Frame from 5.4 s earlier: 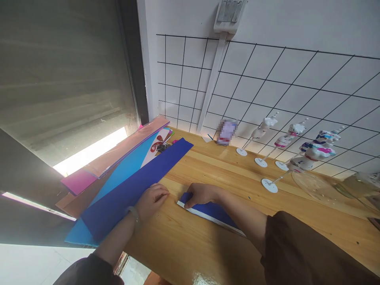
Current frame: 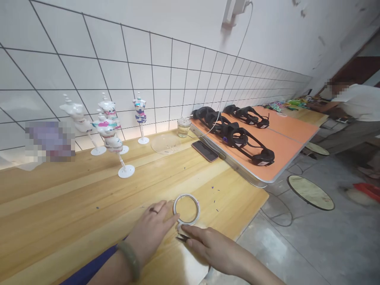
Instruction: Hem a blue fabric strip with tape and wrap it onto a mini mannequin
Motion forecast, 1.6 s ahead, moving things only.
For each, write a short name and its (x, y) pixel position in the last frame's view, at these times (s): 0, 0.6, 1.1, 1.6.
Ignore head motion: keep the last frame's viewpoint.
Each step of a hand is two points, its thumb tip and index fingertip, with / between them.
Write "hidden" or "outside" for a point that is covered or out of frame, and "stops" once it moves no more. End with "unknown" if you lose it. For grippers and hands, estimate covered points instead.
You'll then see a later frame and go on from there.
thin white tape roll: (186, 209) (181, 179) (179, 175) (179, 175)
yellow-green thread snips: (183, 237) (202, 224) (214, 215) (202, 196)
left hand: (159, 223)/(173, 218) (177, 190)/(176, 191) (175, 191)/(176, 190) (181, 204)/(182, 211)
right hand: (189, 241)/(182, 239) (225, 231)/(215, 233) (217, 225)/(209, 221) (202, 198)/(198, 200)

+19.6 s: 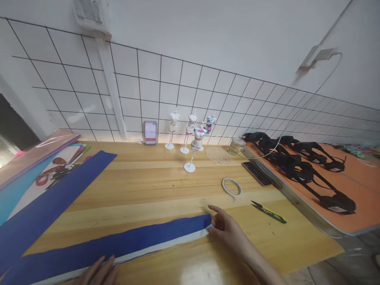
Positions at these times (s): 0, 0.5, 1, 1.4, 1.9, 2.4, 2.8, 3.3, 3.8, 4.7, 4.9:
blue fabric strip with white taped edge: (113, 248) (113, 248) (113, 248) (113, 248) (113, 248) (175, 238) (191, 232) (164, 223) (146, 218) (160, 198) (157, 198)
right hand: (210, 228)/(208, 207) (213, 223)/(214, 206) (214, 220)/(215, 207) (215, 218)/(214, 207) (214, 215)/(215, 203) (252, 217)/(249, 205) (265, 179)/(264, 167) (197, 128)/(185, 122) unknown

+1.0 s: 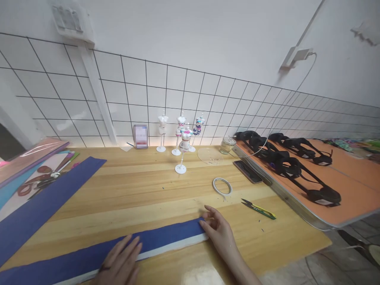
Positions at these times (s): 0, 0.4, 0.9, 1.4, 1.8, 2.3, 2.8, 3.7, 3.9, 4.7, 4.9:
blue fabric strip with white taped edge: (107, 253) (107, 253) (107, 253) (162, 242) (177, 235) (149, 227) (134, 223) (151, 202) (147, 202) (143, 199) (144, 197)
left hand: (136, 269)/(144, 247) (187, 274)/(186, 235) (184, 272)/(184, 233) (163, 250)/(162, 232) (156, 258)/(157, 251) (141, 277)/(145, 272) (139, 247)/(139, 242) (161, 197)/(160, 199) (156, 194)/(156, 196) (157, 198)/(155, 201) (163, 204)/(160, 206)
right hand: (202, 221)/(204, 208) (203, 219)/(203, 208) (202, 216)/(204, 204) (234, 215)/(231, 203) (245, 176)/(244, 165) (177, 130)/(165, 124) unknown

